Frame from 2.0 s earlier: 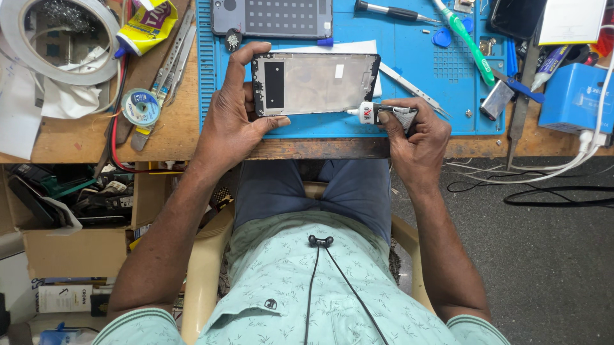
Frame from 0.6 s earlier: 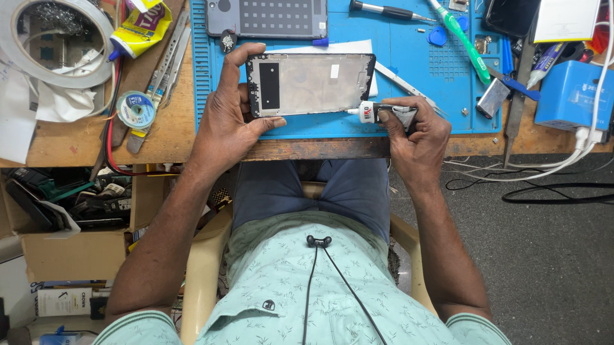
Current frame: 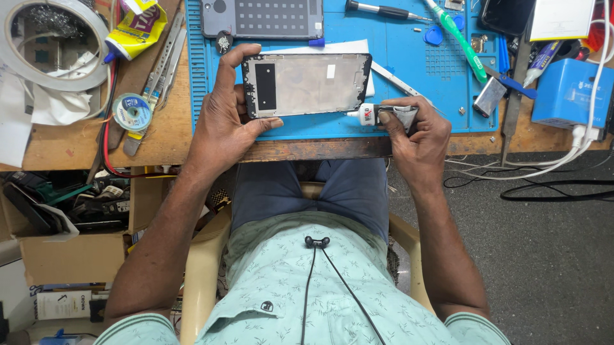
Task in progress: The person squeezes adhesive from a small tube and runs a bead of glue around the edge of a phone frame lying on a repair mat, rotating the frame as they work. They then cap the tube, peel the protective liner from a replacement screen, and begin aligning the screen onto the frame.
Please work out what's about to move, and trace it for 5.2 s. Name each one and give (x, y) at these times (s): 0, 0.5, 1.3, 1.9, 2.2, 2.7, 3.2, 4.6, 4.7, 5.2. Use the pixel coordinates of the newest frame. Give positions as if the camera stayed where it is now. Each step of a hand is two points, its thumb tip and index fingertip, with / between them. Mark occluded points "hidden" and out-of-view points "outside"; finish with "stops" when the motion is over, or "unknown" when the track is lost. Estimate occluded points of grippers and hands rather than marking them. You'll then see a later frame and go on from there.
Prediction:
white and black adhesive tube: (382, 115) (380, 113) (387, 108) (394, 106) (395, 106) (389, 106) (405, 105) (402, 105) (402, 105) (462, 102)
right hand: (379, 112)/(386, 107) (378, 112)/(385, 106) (384, 106)/(388, 98) (390, 103)/(395, 95) (392, 105)/(398, 96) (390, 109)/(391, 91) (402, 105)/(408, 93) (399, 105)/(404, 95) (399, 105)/(404, 95) (471, 101)/(469, 93)

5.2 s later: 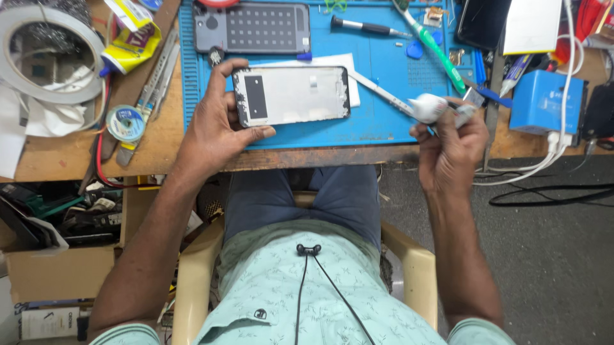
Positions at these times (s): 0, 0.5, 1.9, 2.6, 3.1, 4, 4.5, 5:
black and silver phone frame: (292, 95) (289, 106) (277, 119) (275, 119) (276, 98) (289, 109) stops
white and black adhesive tube: (439, 110) (454, 139) (334, 82) (334, 79) (382, 82) (415, 123) (413, 115) (421, 112)
left hand: (273, 131)/(244, 63) (261, 138)/(250, 62) (205, 72)/(255, 56) (204, 75)/(255, 56) (210, 88)/(221, 48) (96, 80)/(78, 48) (309, 59)/(311, 53) (306, 65)/(308, 38)
right hand: (447, 109)/(445, 102) (463, 143)/(460, 139) (334, 82)/(336, 72) (334, 82)/(337, 70) (389, 82)/(391, 69) (421, 131)/(422, 125) (422, 123)/(421, 109) (432, 120)/(432, 106)

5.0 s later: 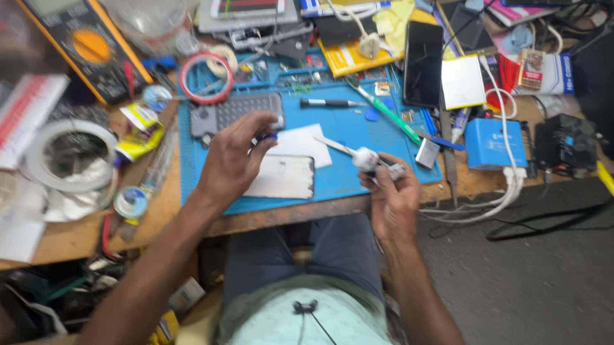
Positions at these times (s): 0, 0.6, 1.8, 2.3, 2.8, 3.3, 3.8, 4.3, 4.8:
white and black adhesive tube: (376, 165) (366, 175) (232, 225) (310, 217) (289, 220) (278, 216) (263, 204) (253, 204) (255, 205)
small blue tube cap: (270, 136) (163, 188) (163, 188) (163, 188) (163, 188) (163, 188) (198, 194) (207, 195) (211, 194)
crumpled white tissue: (70, 206) hidden (215, 227) (8, 226) (42, 195) (14, 217) stops
left hand: (272, 142)/(271, 123) (72, 201)/(75, 179) (180, 231)/(184, 228) outside (36, 214)/(45, 188) (157, 198)/(141, 197) (180, 214)/(182, 203) (188, 213)/(190, 205) (194, 211)/(195, 204)
right hand: (385, 170)/(385, 159) (366, 178)/(369, 174) (234, 230)/(232, 214) (303, 221)/(314, 207) (288, 224)/(294, 213) (277, 220)/(278, 206) (264, 210)/(262, 193) (253, 207)/(252, 194) (256, 210)/(254, 195)

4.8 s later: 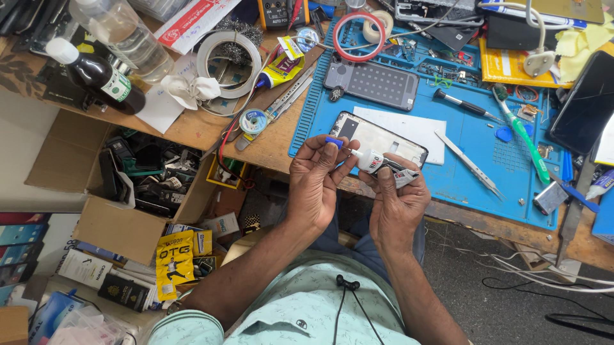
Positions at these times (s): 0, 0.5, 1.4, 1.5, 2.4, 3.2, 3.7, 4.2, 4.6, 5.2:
small blue tube cap: (334, 142) (335, 141) (335, 142) (335, 142) (335, 146) (333, 147) (334, 147) (337, 149) (340, 151) (340, 167)
left hand: (331, 147)/(331, 142) (333, 147)/(333, 142) (333, 147)/(333, 141) (332, 148)/(332, 141) (334, 150)/(334, 146) (332, 152)/(332, 148) (334, 153)/(332, 148) (335, 155)/(335, 150) (336, 155)/(337, 149) (339, 172)/(343, 157)

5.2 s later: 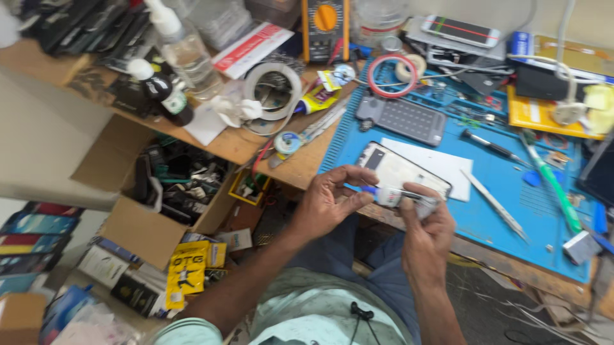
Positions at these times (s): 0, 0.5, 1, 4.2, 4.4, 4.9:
white and black adhesive tube: (403, 198) (331, 111) stops
small blue tube cap: (369, 192) (307, 124) (306, 115) stops
gold-backed replacement screen: (573, 55) (573, 55) (573, 55) hidden (389, 227) (361, 230)
clear protective liner: hidden hidden hidden hidden (397, 222) (365, 228)
left hand: (367, 197)/(372, 183) (324, 128)/(319, 116) (352, 149)/(354, 145) (355, 170)/(379, 153) (364, 187)/(418, 190) (337, 195)/(387, 200)
right hand: (401, 198)/(404, 185) outside outside unknown

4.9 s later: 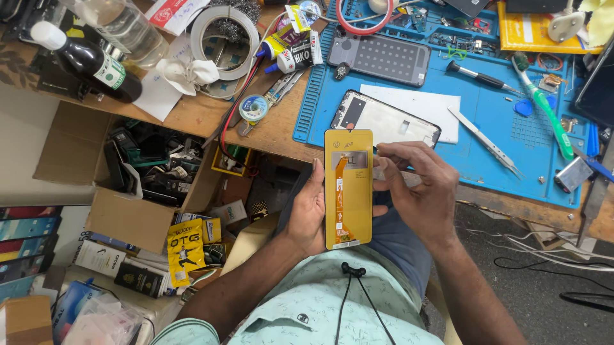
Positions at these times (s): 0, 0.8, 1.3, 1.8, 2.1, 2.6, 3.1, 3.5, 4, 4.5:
gold-backed replacement screen: (348, 189) (325, 153) (317, 147) (324, 150) (324, 153) (329, 153) (326, 154) (326, 152) (318, 151) (319, 153)
clear protective liner: (348, 189) (325, 153) (317, 147) (324, 151) (324, 153) (330, 154) (326, 154) (325, 152) (318, 152) (330, 140)
left hand: (314, 158)/(370, 154) (286, 128)/(335, 119) (272, 123)/(334, 115) (273, 128)/(339, 115) (276, 127)/(339, 114) (281, 128)/(344, 116) (278, 132)/(336, 118) (276, 129)/(337, 117) (270, 132)/(325, 111) (273, 131)/(335, 117)
right hand: (384, 160)/(385, 147) (331, 142)/(322, 104) (324, 183)/(317, 174) (328, 186)/(320, 175) (332, 187)/(324, 172) (336, 190)/(328, 174) (332, 187)/(325, 173) (328, 184)/(324, 173) (324, 182)/(321, 171) (362, 117)/(360, 116)

